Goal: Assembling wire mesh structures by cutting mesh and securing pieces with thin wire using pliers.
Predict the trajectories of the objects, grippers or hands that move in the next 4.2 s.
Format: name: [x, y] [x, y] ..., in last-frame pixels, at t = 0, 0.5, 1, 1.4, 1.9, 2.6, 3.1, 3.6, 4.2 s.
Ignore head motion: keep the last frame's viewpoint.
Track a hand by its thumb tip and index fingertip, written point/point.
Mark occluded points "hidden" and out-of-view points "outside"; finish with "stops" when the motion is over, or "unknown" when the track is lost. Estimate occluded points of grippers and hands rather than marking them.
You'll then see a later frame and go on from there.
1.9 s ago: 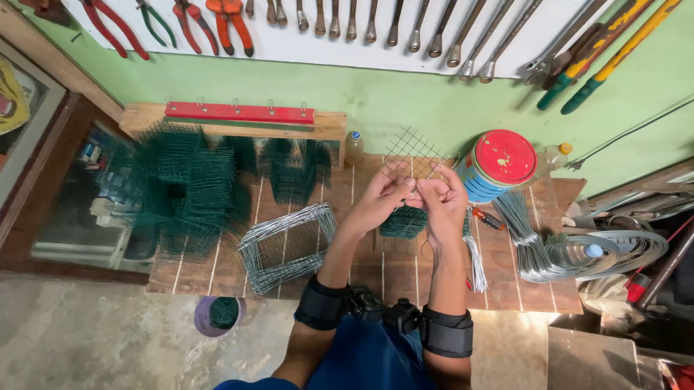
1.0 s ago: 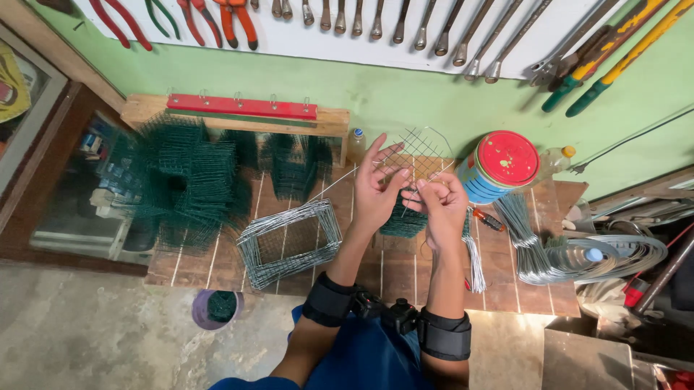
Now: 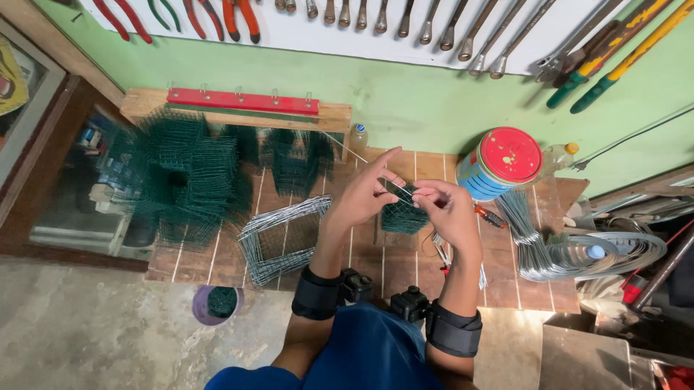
small green wire mesh panel: [399, 192] [409, 173] [397, 153] [384, 147] [378, 145] [384, 153] [385, 155] [382, 155] [390, 159]
bent silver wire frame: [397, 188] [411, 196] [406, 178] [399, 180] [396, 174] [401, 178] [402, 179] [403, 181] [411, 188]
left hand: [394, 202]/[399, 147] [401, 167]/[350, 113] [385, 155]/[382, 135] [377, 151]/[373, 132] [368, 148]/[367, 138] [387, 163]/[381, 136] [389, 171]/[378, 131] [392, 174]/[375, 129] [398, 183]/[382, 132]
right hand: [418, 198]/[416, 185] [422, 183]/[427, 170] [405, 181]/[419, 162] [424, 167]/[424, 164] [410, 172]/[413, 168] [418, 176]/[419, 173] [422, 178]/[415, 172] [411, 186]/[411, 175] [420, 192]/[419, 183]

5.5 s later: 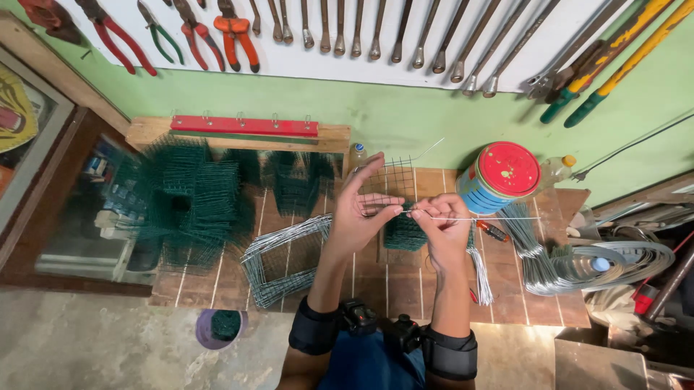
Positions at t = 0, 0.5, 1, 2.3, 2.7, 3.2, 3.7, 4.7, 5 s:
small green wire mesh panel: [389, 184] [390, 186] [406, 191] [419, 192] [415, 198] [397, 203] [401, 201] [422, 209] [423, 209]
bent silver wire frame: [410, 211] [411, 210] [432, 212] [450, 205] [451, 208] [436, 207] [439, 204] [458, 221] [460, 224]
red-handled long-nose pliers: [473, 295] [473, 295] [473, 295] [473, 295] [473, 295] [463, 294] [490, 299] [639, 307] [618, 301]
left hand: [396, 208]/[382, 160] [398, 211]/[381, 166] [420, 207]/[403, 170] [433, 209]/[413, 175] [429, 220]/[405, 181] [416, 223]/[390, 188] [419, 220]/[389, 185] [443, 234]/[415, 193] [447, 236]/[418, 194]
right hand: [416, 214]/[433, 203] [422, 209]/[438, 200] [443, 211]/[455, 201] [447, 278]/[448, 268] [434, 284]/[437, 262] [437, 279]/[453, 267] [458, 285]/[471, 281] [465, 235]/[460, 235] [463, 233]/[458, 227]

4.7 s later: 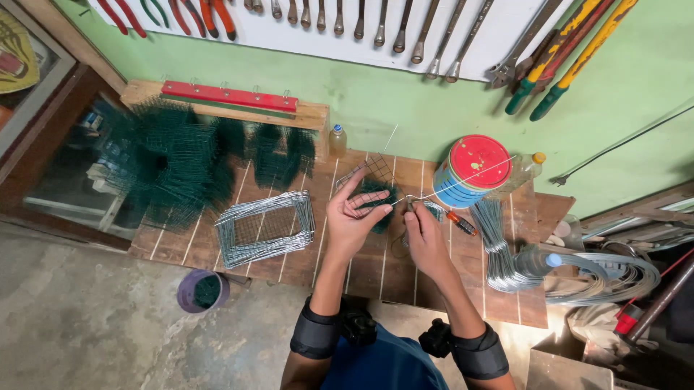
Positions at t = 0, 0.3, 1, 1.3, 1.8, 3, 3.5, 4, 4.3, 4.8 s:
small green wire mesh panel: [369, 183] [370, 182] [363, 194] [364, 194] [360, 192] [393, 192] [394, 184] [389, 190] [390, 196] [393, 187]
bent silver wire frame: [403, 198] [406, 202] [396, 212] [395, 214] [395, 207] [422, 200] [429, 202] [426, 211] [425, 221] [429, 207]
red-handled long-nose pliers: [411, 222] [412, 223] [408, 222] [414, 207] [413, 214] [422, 223] [445, 217] [463, 212] [453, 211] [459, 216]
left hand: [386, 208]/[364, 167] [389, 211]/[368, 168] [379, 217]/[364, 173] [375, 217]/[366, 178] [376, 214]/[357, 172] [404, 208]/[399, 183] [409, 210]/[392, 170] [406, 217]/[386, 172] [405, 223]/[389, 179] [408, 212]/[390, 168]
right hand: [409, 213]/[407, 214] [408, 212]/[408, 206] [404, 217]/[410, 212] [402, 217]/[415, 209] [397, 214]/[409, 209] [427, 208]/[416, 224] [434, 212]/[437, 210] [431, 218]/[440, 207] [431, 223]/[441, 209] [430, 217]/[447, 198]

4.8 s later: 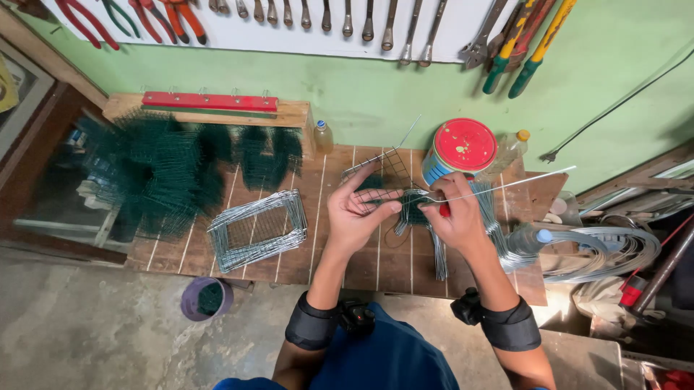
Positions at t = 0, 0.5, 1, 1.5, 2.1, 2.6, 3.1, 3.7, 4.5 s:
small green wire mesh panel: [378, 180] [384, 181] [452, 201] [531, 236] [543, 243] [530, 220] [465, 189] [395, 171] [374, 178]
bent silver wire frame: [416, 197] [417, 197] [484, 229] [556, 264] [568, 272] [549, 247] [495, 210] [425, 196] [405, 202]
red-handled long-nose pliers: [442, 204] [441, 207] [511, 245] [579, 284] [601, 294] [573, 266] [516, 229] [455, 207] [431, 210]
left hand: [395, 204]/[374, 161] [397, 203]/[380, 163] [466, 223]/[470, 189] [533, 259]/[540, 223] [546, 267]/[554, 231] [532, 247]/[530, 203] [478, 211]/[463, 157] [409, 199]/[384, 151] [385, 198]/[378, 170]
right hand: [418, 207]/[433, 187] [425, 195]/[421, 202] [509, 230]/[501, 235] [591, 267]/[579, 272] [599, 276]/[587, 278] [563, 248]/[555, 249] [503, 214]/[498, 212] [435, 198]/[434, 195] [417, 200]/[415, 196]

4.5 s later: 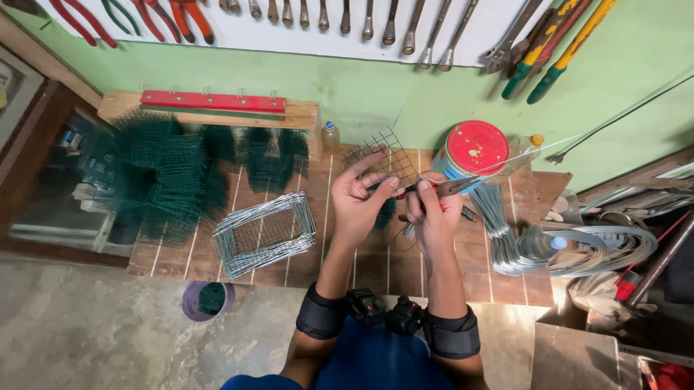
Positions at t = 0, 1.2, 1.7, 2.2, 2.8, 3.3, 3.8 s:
small green wire mesh panel: [380, 161] [365, 158] [364, 161] [375, 162] [387, 182] [405, 164] [412, 169]
bent silver wire frame: [411, 185] [393, 185] [391, 185] [404, 185] [396, 203] [406, 196] [413, 205]
red-handled long-nose pliers: [437, 193] [406, 195] [408, 200] [425, 192] [448, 177] [438, 194] [455, 190]
left hand: [391, 181]/[382, 153] [377, 177]/[370, 149] [376, 180]/[368, 152] [388, 184]/[352, 137] [380, 187]/[378, 176] [389, 187]/[379, 163] [391, 183]/[392, 172]
right hand: [423, 183]/[421, 179] [407, 180]/[408, 177] [406, 182]/[406, 181] [416, 184]/[420, 181] [436, 167]/[435, 169] [420, 185]/[425, 178] [442, 178]/[442, 168]

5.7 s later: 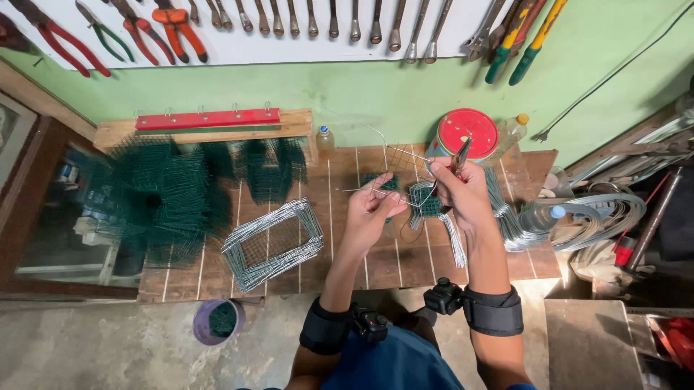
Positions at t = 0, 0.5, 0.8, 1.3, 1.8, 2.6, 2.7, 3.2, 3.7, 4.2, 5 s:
small green wire mesh panel: [409, 173] [405, 169] [400, 169] [397, 165] [398, 166] [398, 165] [399, 164] [397, 164] [398, 167] [402, 171] [412, 175]
red-handled long-nose pliers: [457, 167] [454, 188] [443, 203] [441, 208] [439, 213] [439, 214] [439, 214] [445, 198] [442, 212] [435, 217] [423, 221]
left hand: [395, 195]/[391, 176] [392, 192]/[386, 172] [390, 193]/[386, 174] [389, 189]/[392, 186] [392, 191]/[391, 175] [390, 190]/[393, 176] [390, 189]/[392, 175] [390, 190]/[394, 180] [391, 192]/[394, 179] [394, 199]/[399, 192] [402, 199]/[401, 185]
right hand: [435, 166]/[432, 165] [431, 186]/[436, 170] [415, 205]/[434, 172] [415, 207]/[431, 178] [414, 204]/[420, 192] [417, 208]/[419, 194] [420, 209]/[420, 192] [418, 202]/[418, 192] [413, 203]/[428, 192] [417, 210]/[419, 208] [423, 201]/[423, 210]

